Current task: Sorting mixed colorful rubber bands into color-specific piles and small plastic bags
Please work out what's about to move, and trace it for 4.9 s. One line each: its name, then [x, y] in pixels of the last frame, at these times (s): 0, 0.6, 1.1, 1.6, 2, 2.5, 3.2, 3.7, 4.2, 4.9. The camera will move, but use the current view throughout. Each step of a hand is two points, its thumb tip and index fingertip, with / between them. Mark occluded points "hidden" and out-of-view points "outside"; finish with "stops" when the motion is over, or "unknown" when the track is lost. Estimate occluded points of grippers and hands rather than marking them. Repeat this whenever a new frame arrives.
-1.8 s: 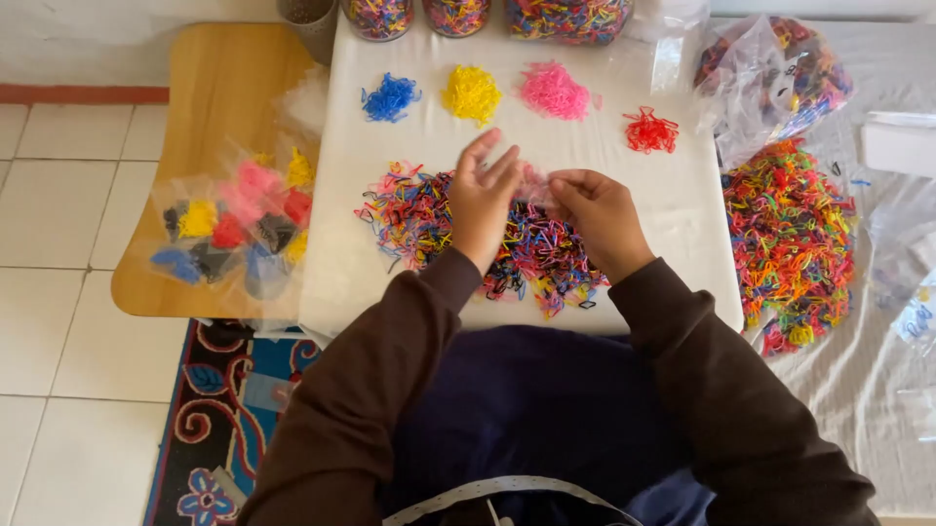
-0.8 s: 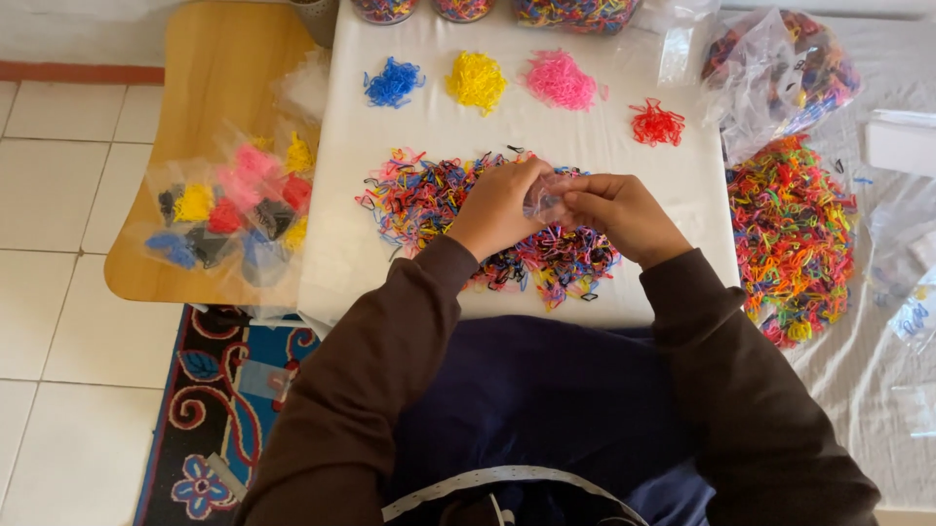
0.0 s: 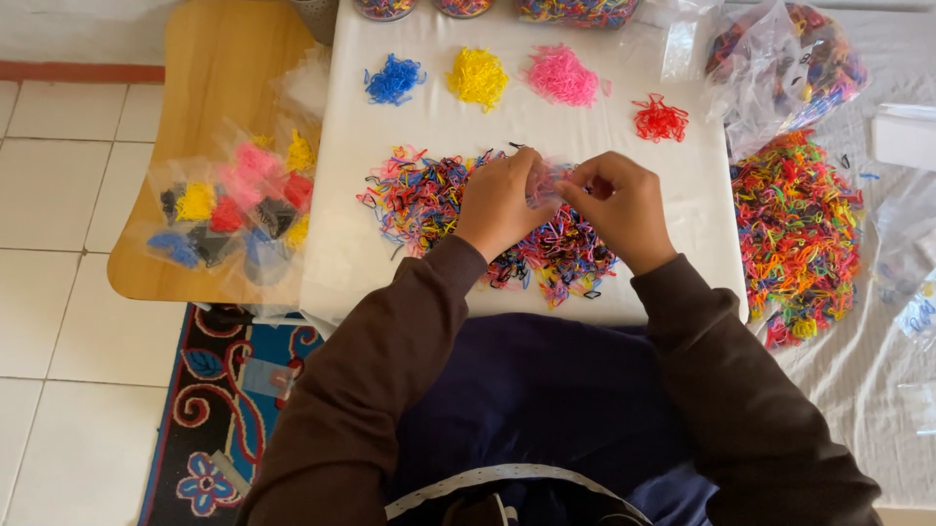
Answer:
small clear plastic bag: [546, 184] [543, 194] [550, 193] [592, 145] [613, 89] [620, 99] [616, 115] [613, 117] [639, 108] [638, 116]
bunch of red rubber bands: [660, 120] [660, 120] [660, 120] [660, 120] [660, 120] [661, 127] [655, 105] [641, 116] [656, 108] [653, 111]
left hand: [559, 206]/[536, 183] [558, 207]/[553, 175] [555, 209]/[558, 179] [596, 172]/[605, 132] [608, 107]/[605, 70] [615, 122]/[612, 83] [615, 138]/[610, 95] [616, 132]/[606, 104] [639, 124]/[635, 94] [631, 135]/[637, 111]
right hand: [557, 185]/[574, 186] [555, 191]/[545, 185] [563, 202]/[557, 193] [611, 124]/[606, 119] [669, 82]/[675, 65] [649, 128]/[647, 117] [647, 93]/[655, 87] [629, 115]/[634, 105] [647, 105]/[654, 94] [652, 114]/[651, 97]

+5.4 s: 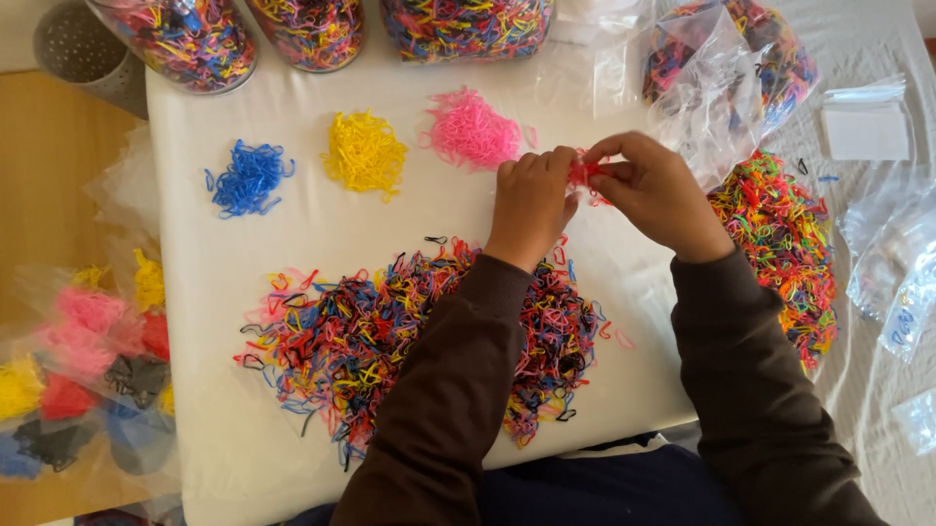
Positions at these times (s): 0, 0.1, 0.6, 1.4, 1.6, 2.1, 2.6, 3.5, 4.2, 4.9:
small clear plastic bag: [575, 177] [576, 177] [575, 180] [573, 177] [574, 176] [538, 145] [530, 144] [553, 164] [562, 178] [574, 187]
bunch of red rubber bands: [585, 175] [588, 174] [595, 177] [584, 172] [583, 171] [538, 154] [527, 153] [547, 168] [559, 182] [572, 189]
left hand: [574, 195]/[572, 164] [576, 198]/[576, 164] [582, 195]/[576, 161] [585, 192]/[576, 162] [593, 188]/[579, 158] [571, 145]/[543, 125] [563, 140]/[534, 121] [568, 161]/[553, 136] [563, 189]/[561, 158] [574, 201]/[576, 174]
right hand: [595, 181]/[585, 157] [588, 178]/[591, 155] [579, 192]/[583, 162] [671, 139]/[642, 132] [669, 139]/[645, 130] [568, 258]/[554, 244] [568, 190]/[564, 182] [564, 176]/[566, 173] [625, 164]/[626, 158] [612, 184]/[607, 176]

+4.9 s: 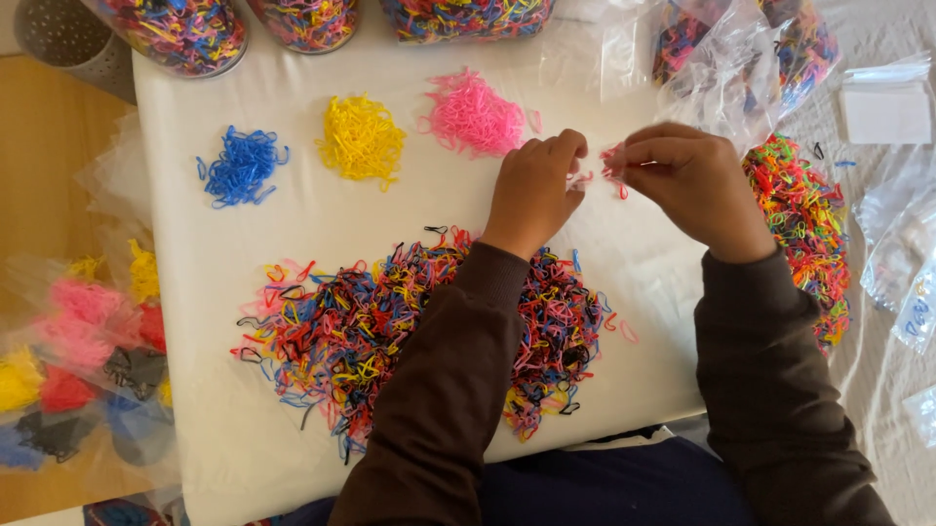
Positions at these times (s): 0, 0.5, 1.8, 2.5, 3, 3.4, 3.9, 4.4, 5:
small clear plastic bag: [578, 174] [583, 166] [584, 168] [587, 164] [624, 137] [608, 200] [120, 65] [124, 268] [128, 455]
bunch of red rubber bands: [576, 177] [586, 168] [578, 168] [576, 164] [623, 143] [609, 208] [120, 66] [124, 272] [128, 460]
left hand: [578, 189]/[580, 161] [588, 187]/[582, 160] [591, 190]/[588, 154] [602, 176]/[586, 142] [632, 181]/[596, 94] [634, 188]/[636, 162] [69, 55]/[59, 76] [10, 329]/outside [220, 396]/[182, 361]
right hand: [618, 171]/[612, 162] [622, 167]/[612, 151] [658, 157]/[661, 156] [633, 171]/[632, 147] [672, 158]/[662, 159] [675, 168]/[692, 137] [662, 191]/[673, 170] [667, 192]/[665, 174] [662, 188]/[659, 174]

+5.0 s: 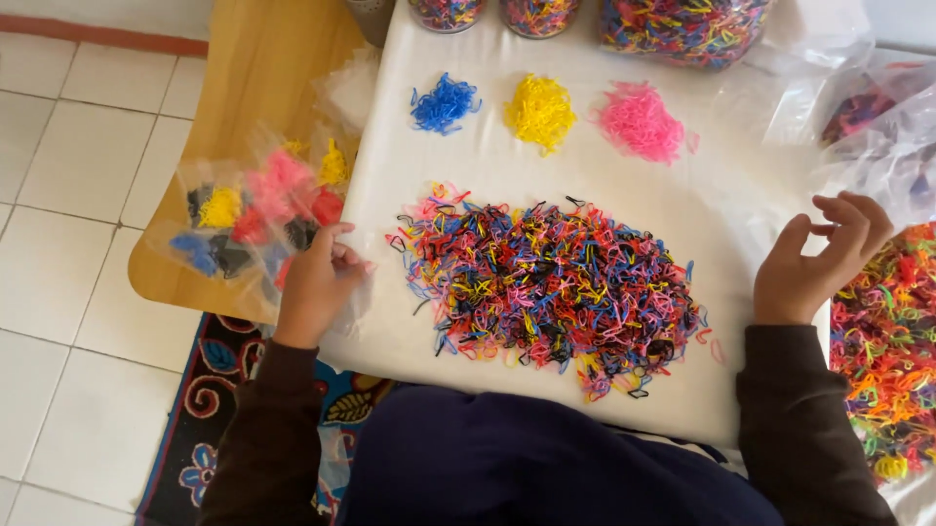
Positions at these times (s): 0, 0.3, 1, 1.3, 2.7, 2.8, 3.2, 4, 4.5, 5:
small clear plastic bag: [355, 281] [405, 225] [661, 204] [670, 245] [677, 207] [685, 205] [678, 214] [673, 240] stops
left hand: [368, 268]/[353, 231] [407, 217]/[399, 211] [645, 179]/[626, 167] [681, 260]/[682, 219] [671, 241]/[670, 198] [667, 238]/[673, 202] [661, 233]/[667, 227] [679, 261]/[689, 223] [659, 249]/[683, 198] [659, 245]/[681, 207]
right hand: [811, 225]/[816, 208] [806, 226]/[812, 204] [692, 208]/[695, 208] [667, 247]/[679, 248] [668, 227]/[675, 222] [669, 226]/[679, 223] [686, 216]/[681, 220] [664, 237]/[653, 229] [649, 247]/[662, 224] [651, 245]/[662, 229]

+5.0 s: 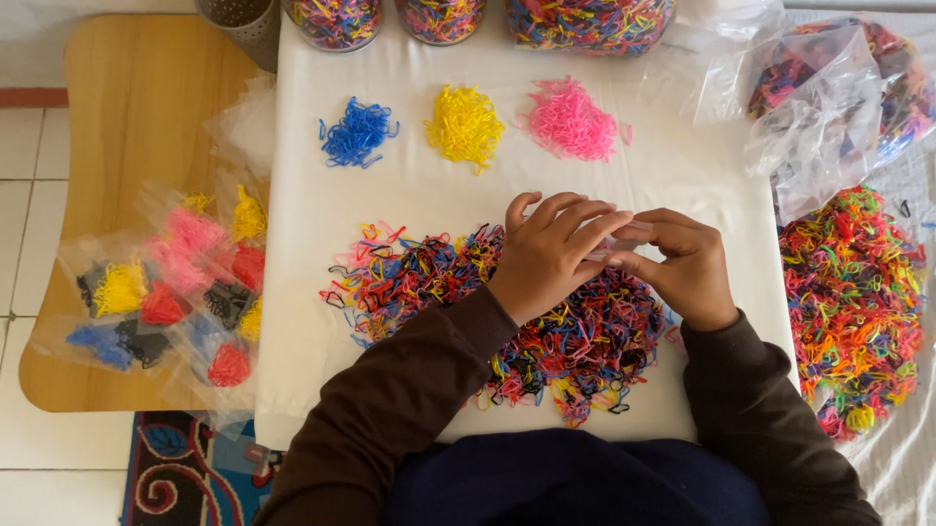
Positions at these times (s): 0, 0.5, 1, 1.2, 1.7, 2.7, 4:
small clear plastic bag: [620, 245] [614, 244] [579, 166] [557, 119] [570, 133] [577, 139] [563, 129]
left hand: [611, 251]/[627, 213] [606, 250]/[620, 215] [583, 175]/[572, 128] [576, 129]/[556, 79] [593, 150]/[580, 99] [587, 160]/[579, 117] [574, 142]/[564, 103]
right hand: [603, 253]/[611, 234] [619, 241]/[610, 242] [599, 171]/[621, 121] [591, 156]/[595, 107] [616, 130]/[620, 119] [609, 131]/[600, 125] [586, 148]/[582, 135]

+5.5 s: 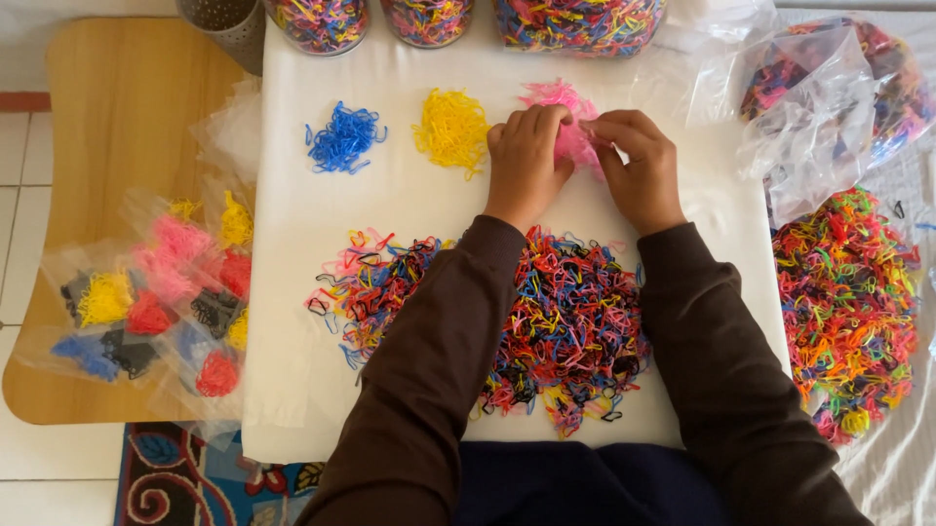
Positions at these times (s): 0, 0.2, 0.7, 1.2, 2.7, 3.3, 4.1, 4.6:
small clear plastic bag: [567, 142] [570, 142] [559, 129] [546, 118] [570, 136] [571, 135] [550, 119] [548, 118]
left hand: [565, 161]/[566, 123] [566, 160]/[568, 124] [571, 138]/[556, 112] [565, 118]/[534, 100] [558, 158]/[565, 131] [564, 163]/[565, 131] [572, 121]/[545, 102] [570, 119]/[540, 98]
right hand: [596, 136]/[585, 128] [599, 136]/[597, 124] [637, 126]/[628, 109] [574, 149]/[573, 145] [601, 130]/[590, 126] [593, 134]/[602, 129] [612, 131]/[616, 96] [573, 156]/[567, 143]

